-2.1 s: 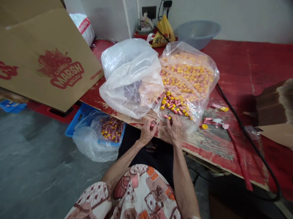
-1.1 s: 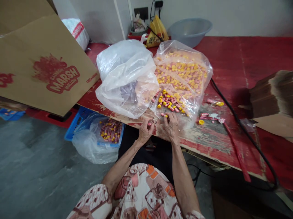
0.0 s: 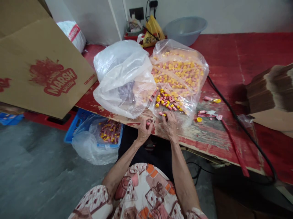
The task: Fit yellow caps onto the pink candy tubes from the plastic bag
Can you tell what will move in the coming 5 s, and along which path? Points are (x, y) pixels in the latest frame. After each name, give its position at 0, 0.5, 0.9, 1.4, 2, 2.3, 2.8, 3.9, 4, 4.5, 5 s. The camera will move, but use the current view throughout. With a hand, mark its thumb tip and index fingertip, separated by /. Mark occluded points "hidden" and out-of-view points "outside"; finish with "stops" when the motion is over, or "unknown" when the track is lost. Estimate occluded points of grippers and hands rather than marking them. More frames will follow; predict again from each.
pink candy tube with yellow cap: (148, 123) (148, 123) (149, 123) (148, 123) (148, 122) (150, 122) (155, 119) (148, 118) hidden hidden hidden
left hand: (151, 122)/(151, 120) (151, 122)/(151, 120) (151, 123)/(151, 120) (151, 122)/(151, 119) (151, 121)/(150, 119) (154, 120)/(154, 117) (156, 117)/(156, 114) (151, 117)/(152, 113) (150, 118)/(152, 114) (152, 117)/(154, 112) (149, 119)/(152, 112)

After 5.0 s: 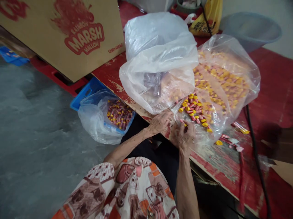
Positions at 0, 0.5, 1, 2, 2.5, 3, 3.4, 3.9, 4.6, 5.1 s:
pink candy tube with yellow cap: (184, 123) (185, 122) (182, 123) (179, 119) (178, 118) (181, 115) (186, 121) (190, 122) (189, 122) hidden
small clear plastic sleeve: hidden hidden hidden hidden hidden (165, 107) (177, 117) (178, 118) (187, 121) (198, 129)
left hand: (168, 119)/(173, 114) (167, 120)/(172, 114) (167, 121)/(173, 115) (129, 116)/(128, 112) (157, 88)/(156, 84) (165, 103)/(166, 100) (181, 115)/(179, 112) (177, 119)/(179, 117) (192, 124)/(187, 121) (192, 126)/(193, 127)
right hand: (183, 123)/(181, 121) (183, 122)/(181, 121) (182, 122)/(180, 121) (179, 120)/(177, 118) (181, 120)/(177, 116) (182, 116)/(179, 115) (189, 122)/(185, 121) (193, 124)/(189, 121) (194, 127)/(191, 121) (204, 135)/(204, 130)

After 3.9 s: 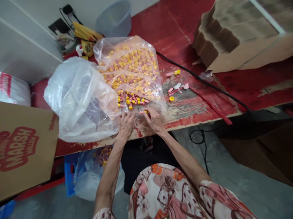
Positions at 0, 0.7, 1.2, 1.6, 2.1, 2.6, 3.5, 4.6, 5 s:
pink candy tube with yellow cap: (143, 112) (141, 113) hidden hidden hidden hidden hidden hidden (143, 119)
small clear plastic sleeve: (136, 116) (139, 114) (152, 109) (151, 111) (151, 111) (148, 111) (148, 113) stops
left hand: (135, 118)/(136, 115) (143, 113)/(141, 112) (149, 111)/(149, 111) (146, 114)/(148, 110) (146, 116)/(148, 107) (144, 118)/(144, 105) (144, 117)/(145, 108) (144, 117)/(145, 111) (144, 117)/(144, 112)
right hand: (145, 111)/(143, 111) (146, 112)/(142, 111) (159, 109)/(155, 106) (157, 109)/(154, 106) (157, 111)/(153, 107) (155, 111)/(152, 108) (154, 111)/(150, 110) (153, 113)/(149, 111) (153, 113)/(148, 112)

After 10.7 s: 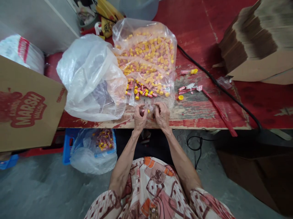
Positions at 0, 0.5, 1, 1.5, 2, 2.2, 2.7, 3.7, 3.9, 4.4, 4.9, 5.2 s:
pink candy tube with yellow cap: (144, 111) (143, 109) (144, 111) (142, 110) (139, 108) (140, 107) (142, 106) hidden hidden (140, 109) (140, 107) (140, 106)
small clear plastic sleeve: (151, 109) (149, 107) (146, 109) (141, 108) (136, 107) hidden hidden hidden hidden hidden hidden hidden
left hand: (147, 108)/(144, 106) (146, 106)/(144, 103) (146, 106)/(145, 104) (145, 107)/(147, 104) (140, 104)/(140, 103) (143, 109)/(146, 107) (146, 105)/(144, 104) (141, 112)/(140, 112) (142, 111)/(140, 110) (141, 108)/(138, 108) (149, 106)/(147, 107) (147, 105)/(150, 102)
right hand: (157, 106)/(153, 105) (160, 106)/(155, 104) (158, 105)/(153, 103) (148, 97)/(142, 93) (151, 98)/(144, 95) (147, 100)/(144, 97) (147, 96)/(145, 92) (150, 98)/(147, 95) (146, 99)/(143, 98) (157, 102)/(153, 99) (155, 100)/(155, 98) (154, 99)/(154, 99)

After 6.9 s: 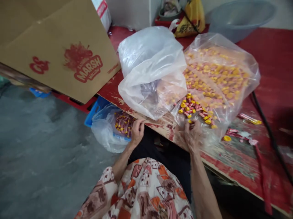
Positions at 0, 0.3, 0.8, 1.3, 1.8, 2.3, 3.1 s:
pink candy tube with yellow cap: (191, 122) (192, 122) (192, 122) (189, 125) (190, 121) (177, 121) hidden
small clear plastic sleeve: hidden hidden hidden hidden (176, 117) (180, 123) (187, 124)
left hand: (143, 123)/(145, 121) (131, 127)/(132, 127) (148, 103)/(150, 100) (156, 101)/(157, 95) (175, 117)/(173, 114) (176, 121)/(176, 121) (181, 121)/(187, 117)
right hand: (190, 121)/(190, 121) (189, 121)/(189, 122) (190, 120)/(189, 122) (188, 122)/(187, 124) (192, 120)/(188, 121) (188, 127)/(183, 124) (192, 130)/(188, 124)

